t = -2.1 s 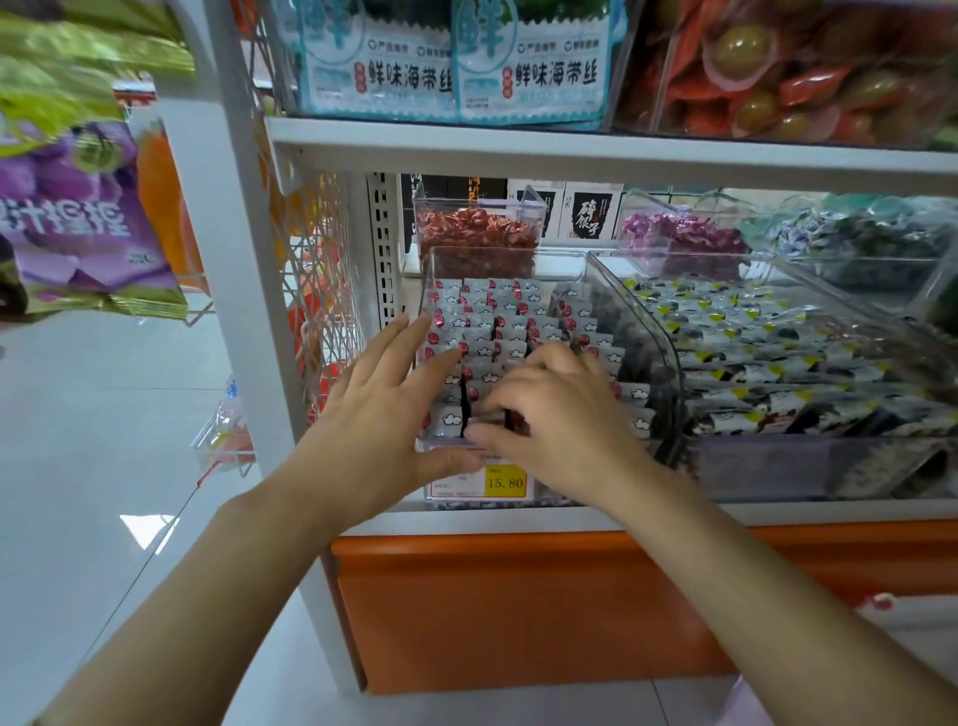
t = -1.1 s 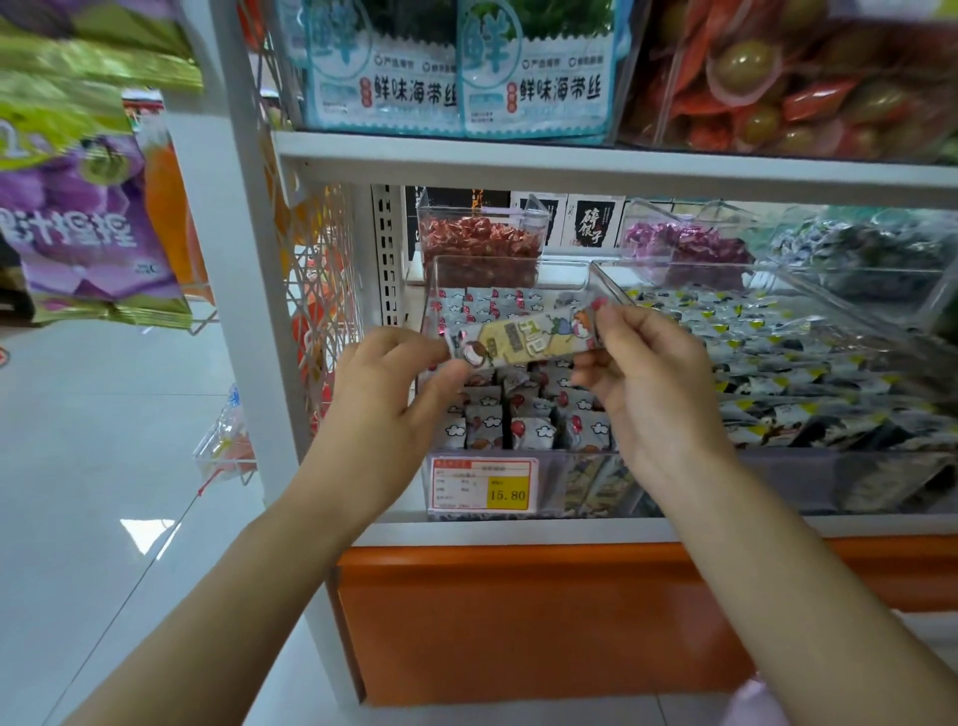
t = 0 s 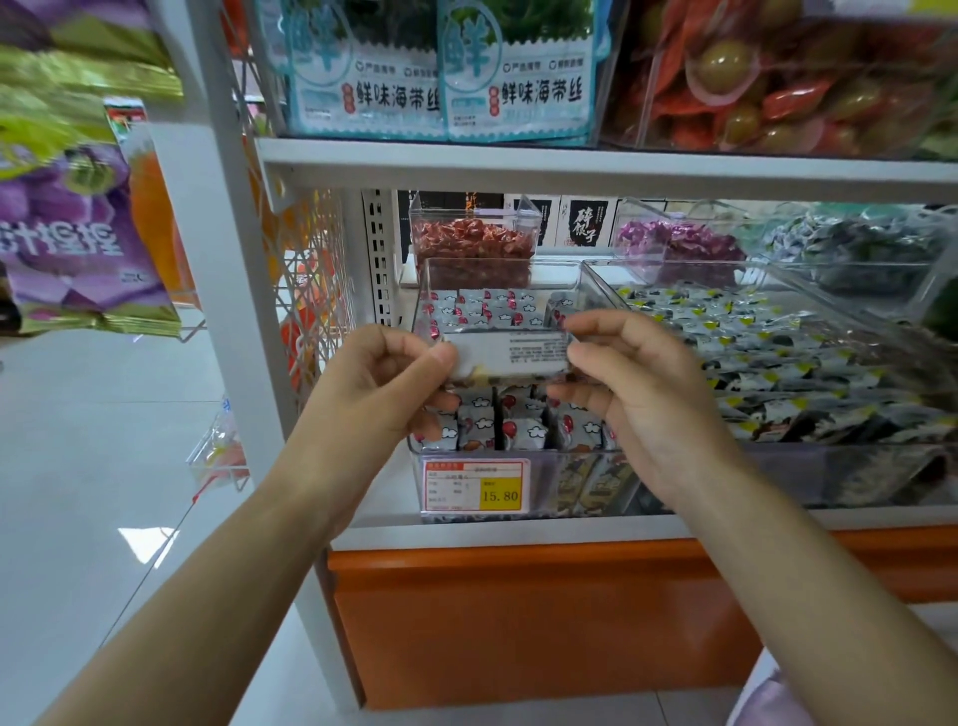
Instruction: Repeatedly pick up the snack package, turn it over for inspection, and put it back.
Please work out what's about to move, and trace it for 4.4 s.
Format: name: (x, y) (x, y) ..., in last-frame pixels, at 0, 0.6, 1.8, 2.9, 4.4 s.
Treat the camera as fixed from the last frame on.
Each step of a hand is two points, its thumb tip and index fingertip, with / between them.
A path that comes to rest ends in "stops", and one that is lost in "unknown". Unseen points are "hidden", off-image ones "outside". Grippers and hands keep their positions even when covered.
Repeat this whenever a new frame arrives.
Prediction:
small cartoon-printed snack package: (506, 355) (518, 398) (559, 339) hidden hidden
small cartoon-printed snack package: hidden hidden hidden (478, 383) (500, 347)
left hand: (452, 350)/(444, 356) (477, 381)/(482, 366) (483, 419)/(472, 376) (445, 410)/(447, 401) (428, 352)/(432, 352)
right hand: (565, 349)/(559, 335) (542, 352)/(534, 372) (583, 326)/(585, 312) (489, 359)/(458, 366) (572, 327)/(561, 335)

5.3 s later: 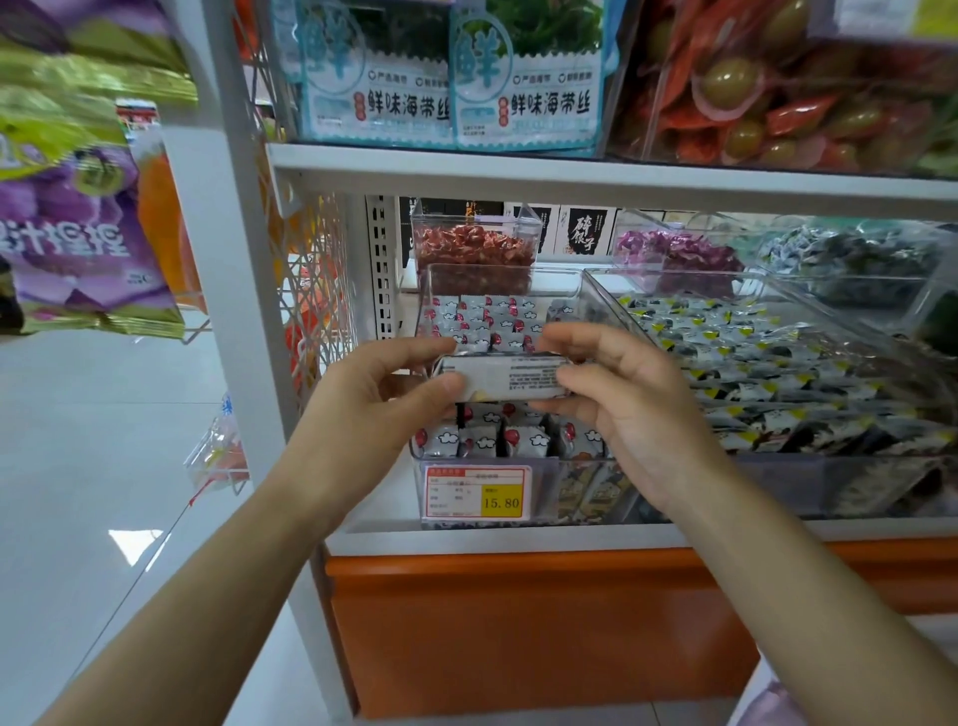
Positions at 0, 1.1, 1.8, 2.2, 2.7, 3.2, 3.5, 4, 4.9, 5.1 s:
small cartoon-printed snack package: (504, 376) (503, 402) (560, 334) (502, 364) hidden hidden hidden hidden hidden hidden
small cartoon-printed snack package: hidden hidden hidden hidden (477, 382) (484, 346) (523, 345) (507, 356) (517, 380) (519, 390)
left hand: (460, 375)/(457, 331) (474, 395)/(466, 382) (485, 372)/(478, 333) (491, 424)/(478, 392) (463, 405)/(447, 355) (435, 386)/(430, 336) (460, 360)/(451, 324) (430, 352)/(443, 371) (470, 369)/(476, 351) (480, 380)/(487, 353)
right hand: (551, 368)/(537, 337) (533, 362)/(528, 384) (589, 326)/(597, 308) (484, 354)/(506, 329) (484, 356)/(475, 374) (481, 310)/(482, 310) (587, 300)/(581, 303) (584, 366)/(571, 348) (569, 369)/(559, 357) (555, 362)/(540, 356)

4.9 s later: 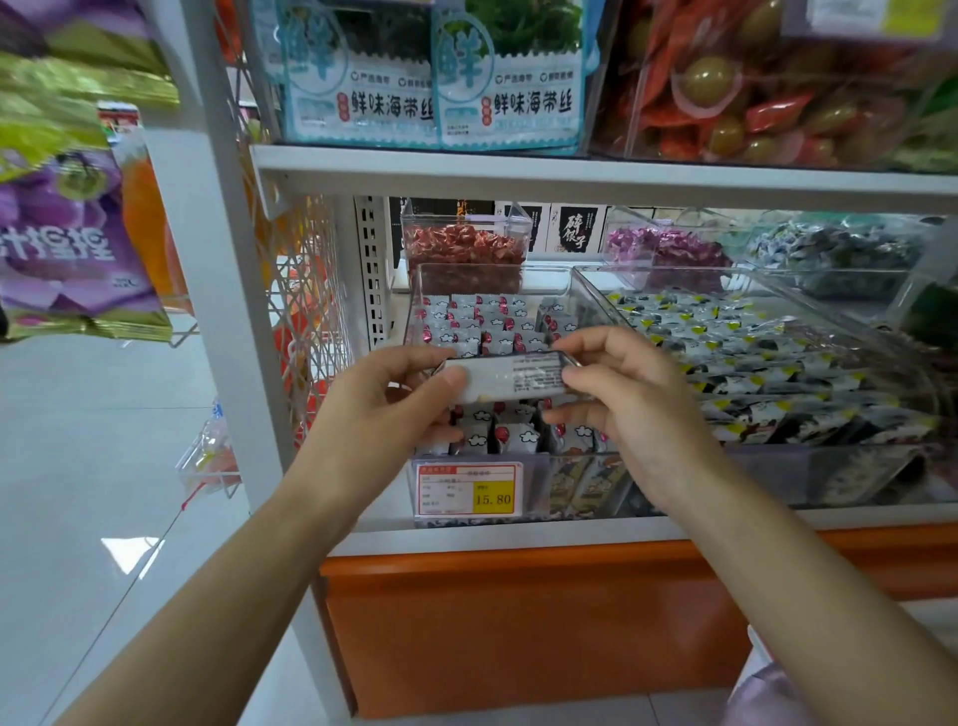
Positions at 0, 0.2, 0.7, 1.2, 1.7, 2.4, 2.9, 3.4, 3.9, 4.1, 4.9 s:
small cartoon-printed snack package: (506, 377) (508, 386) (510, 409) (510, 404) (493, 374) (480, 349) hidden hidden hidden hidden hidden
small cartoon-printed snack package: hidden hidden hidden hidden hidden hidden (461, 336) (492, 315) (511, 360) (499, 361) (496, 363)
left hand: (459, 367)/(465, 349) (469, 378)/(476, 350) (489, 392)/(473, 407) (492, 408)/(475, 386) (453, 362)/(463, 351) (472, 404)/(437, 316) (461, 399)/(416, 303) (444, 372)/(412, 292) (436, 354)/(460, 369) (415, 348)/(439, 375) (413, 343)/(416, 356)
right hand: (557, 365)/(547, 353) (543, 358)/(529, 352) (537, 357)/(529, 377) (534, 360)/(527, 386) (547, 369)/(527, 351) (456, 344)/(476, 316) (465, 323)/(456, 324) (519, 274)/(524, 291) (580, 349)/(565, 350) (572, 357)/(560, 356) (563, 365)/(562, 364)

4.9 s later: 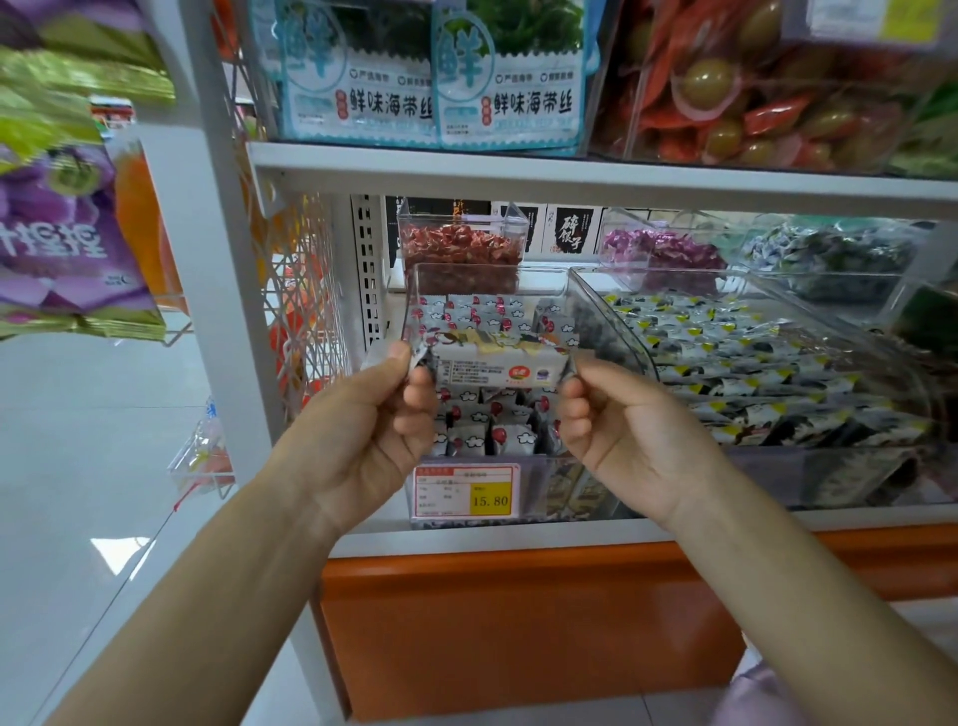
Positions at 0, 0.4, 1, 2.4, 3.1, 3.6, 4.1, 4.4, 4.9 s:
small cartoon-printed snack package: (494, 364) (501, 375) (518, 398) (518, 310) hidden hidden hidden hidden hidden
small cartoon-printed snack package: hidden hidden hidden hidden (458, 339) (465, 319) (519, 324) (513, 339) (505, 351)
left hand: (411, 344)/(413, 356) (434, 354)/(428, 370) (474, 389)/(479, 360) (457, 334)/(434, 269) (468, 388)/(420, 299) (465, 382)/(423, 297) (454, 343)/(454, 325) (443, 337)/(450, 350) (427, 334)/(431, 370)
right hand: (561, 366)/(560, 365) (575, 348)/(556, 347) (559, 362)/(554, 379) (550, 295)/(564, 281) (458, 328)/(448, 337) (458, 294)/(464, 300) (585, 298)/(581, 299) (582, 336)/(574, 333) (581, 345)/(573, 344)

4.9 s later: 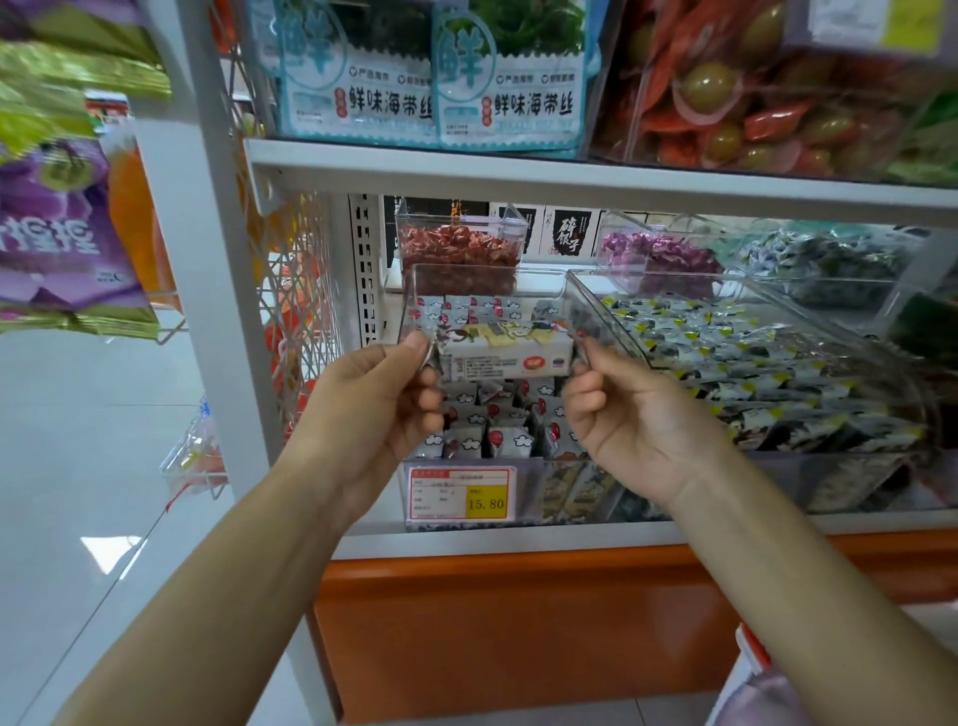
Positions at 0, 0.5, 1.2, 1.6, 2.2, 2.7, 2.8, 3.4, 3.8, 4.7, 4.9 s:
small cartoon-printed snack package: (503, 353) (506, 366) (524, 389) (507, 410) (506, 359) (504, 290) (488, 298) hidden hidden hidden hidden
small cartoon-printed snack package: hidden hidden hidden hidden hidden hidden hidden hidden (460, 315) (499, 364) (501, 362)
left hand: (425, 335)/(428, 372) (445, 337)/(440, 350) (486, 395)/(489, 332) (463, 372)/(461, 399) (467, 360)/(476, 363) (465, 382)/(429, 300) (466, 381)/(429, 301) (468, 387)/(429, 301) (468, 386)/(429, 298) (433, 349)/(435, 360) (428, 337)/(444, 359)
right hand: (579, 348)/(571, 347) (574, 348)/(583, 348) (558, 350)/(552, 376) (535, 364)/(530, 378) (564, 346)/(552, 322) (503, 275)/(517, 256) (481, 288)/(493, 271) (471, 300)/(458, 297) (455, 289)/(456, 294) (564, 355)/(560, 354) (568, 352)/(572, 363)

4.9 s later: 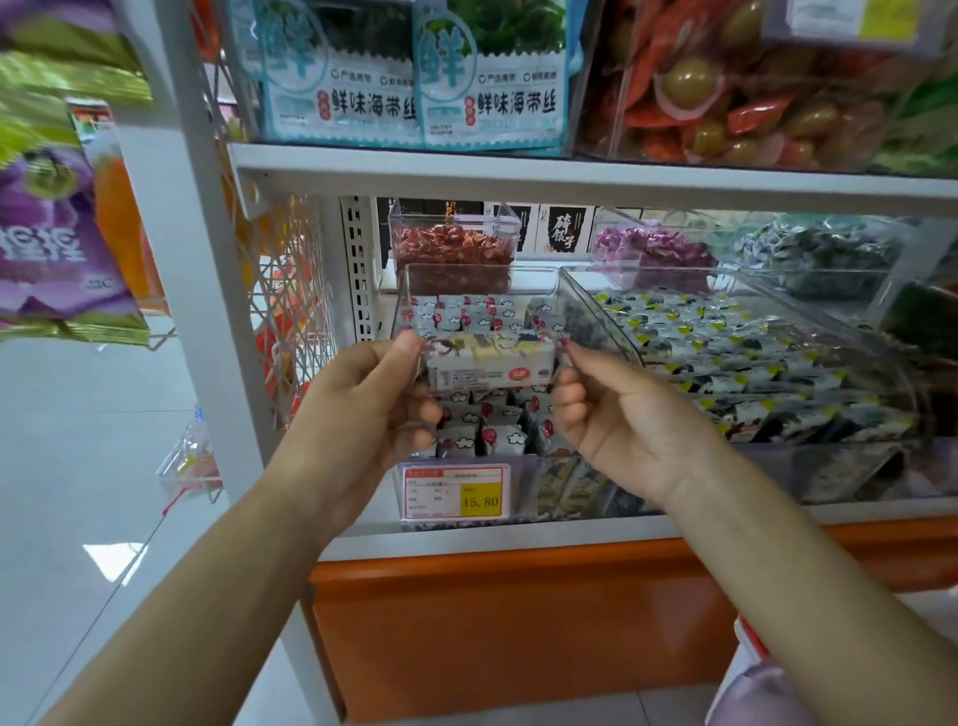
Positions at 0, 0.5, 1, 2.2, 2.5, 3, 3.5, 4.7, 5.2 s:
small cartoon-printed snack package: (491, 361) (490, 358) (499, 363) (506, 381) (488, 342) (467, 291) hidden hidden hidden
small cartoon-printed snack package: hidden hidden hidden hidden hidden hidden (449, 313) (530, 366) (509, 368)
left hand: (418, 337)/(434, 359) (419, 340)/(435, 344) (449, 363)/(467, 329) (493, 391)/(483, 352) (468, 355)/(439, 297) (450, 379)/(410, 299) (450, 381)/(413, 299) (454, 358)/(474, 368) (427, 357)/(441, 380)
right hand: (558, 349)/(562, 360) (562, 351)/(573, 347) (544, 361)/(558, 352) (545, 351)/(533, 378) (520, 351)/(520, 314) (463, 275)/(472, 259) (448, 295)/(444, 308) (591, 340)/(584, 347) (581, 360)/(578, 362)

